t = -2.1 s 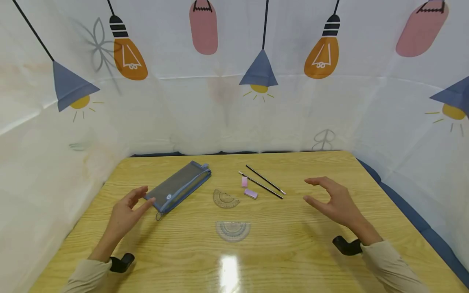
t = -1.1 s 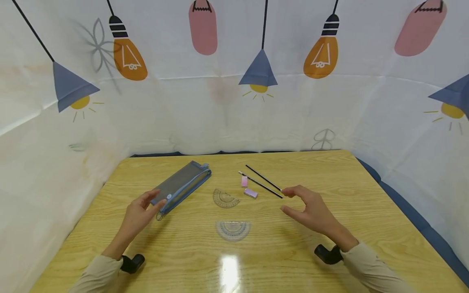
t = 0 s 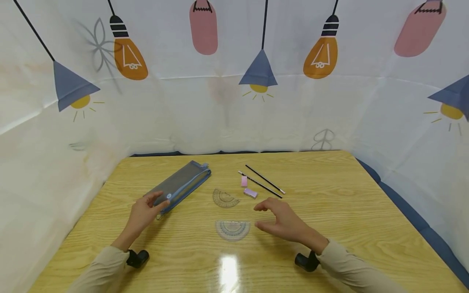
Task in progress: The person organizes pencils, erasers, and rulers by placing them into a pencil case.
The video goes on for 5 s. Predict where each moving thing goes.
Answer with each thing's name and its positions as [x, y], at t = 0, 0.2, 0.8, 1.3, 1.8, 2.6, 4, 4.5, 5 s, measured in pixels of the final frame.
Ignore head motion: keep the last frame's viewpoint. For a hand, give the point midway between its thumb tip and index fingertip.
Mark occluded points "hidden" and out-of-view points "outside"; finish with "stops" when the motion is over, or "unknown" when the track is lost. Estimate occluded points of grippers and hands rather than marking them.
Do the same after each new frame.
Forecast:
right hand: [256, 219] [253, 221] [244, 226] [239, 229] [238, 232] stops

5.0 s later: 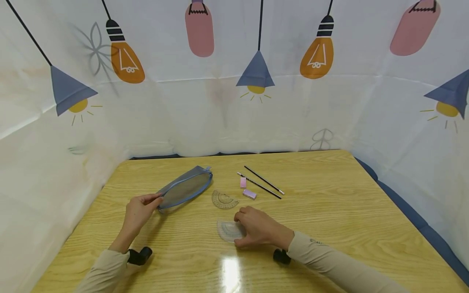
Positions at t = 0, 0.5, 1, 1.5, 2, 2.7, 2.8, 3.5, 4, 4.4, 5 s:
clear whitish protractor: [233, 230] [231, 227] [227, 224] [222, 220] [218, 214] [212, 210] [211, 210] [208, 206] [205, 203] [203, 197] [200, 196]
right hand: [236, 235] [233, 231] [228, 229] [224, 226] [218, 219] [212, 216] [212, 216] [208, 212] [206, 208] [203, 203] [200, 201]

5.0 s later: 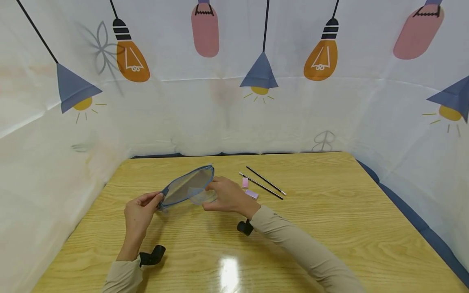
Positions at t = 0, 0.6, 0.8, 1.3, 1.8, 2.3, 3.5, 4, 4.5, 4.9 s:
clear whitish protractor: [203, 195] [202, 193] [201, 192] [199, 191] [197, 190] stops
right hand: [203, 200] [202, 198] [201, 198] [199, 196] [198, 195] [197, 193] [196, 193] [199, 188] [203, 185] [207, 183]

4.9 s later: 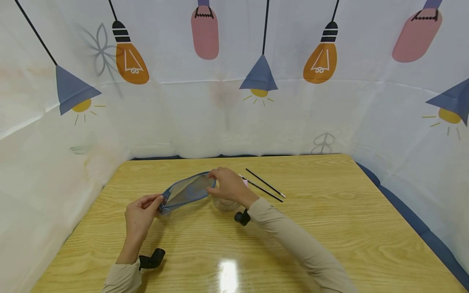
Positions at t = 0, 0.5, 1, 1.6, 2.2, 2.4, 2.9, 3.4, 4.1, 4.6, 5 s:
right hand: [206, 186] [209, 186] [216, 188] [219, 191] [220, 196] [220, 200] [221, 202] [223, 205] [223, 205] [224, 207] [223, 209]

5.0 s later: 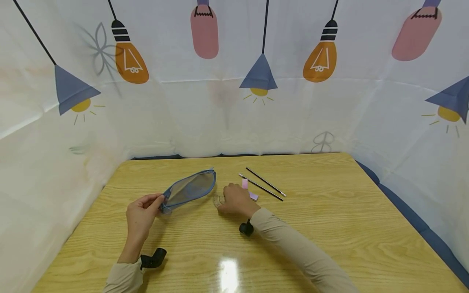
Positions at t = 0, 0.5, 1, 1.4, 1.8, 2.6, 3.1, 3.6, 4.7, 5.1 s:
transparent tinted protractor: [221, 200] [220, 201] [220, 201] [222, 200] [224, 199] [224, 199] [221, 196] [218, 193] [212, 187] [210, 186]
left hand: [161, 197] [162, 197] [163, 197] [164, 196] [169, 194] [168, 195] [168, 195] stops
right hand: [223, 208] [223, 209] [220, 208] [222, 203] [223, 202] [222, 200] [219, 199] [216, 197] [210, 191] [208, 190]

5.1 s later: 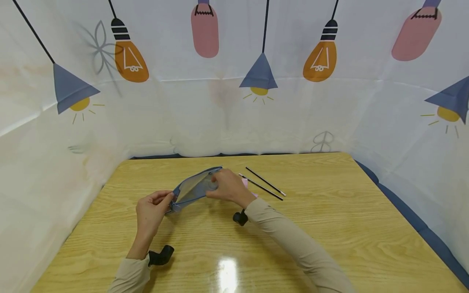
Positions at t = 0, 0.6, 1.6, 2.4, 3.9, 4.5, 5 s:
transparent tinted protractor: [210, 186] [205, 188] [201, 192] [203, 190] stops
right hand: [208, 190] [204, 193] [202, 200] [205, 193] [227, 170] [242, 173] [250, 183]

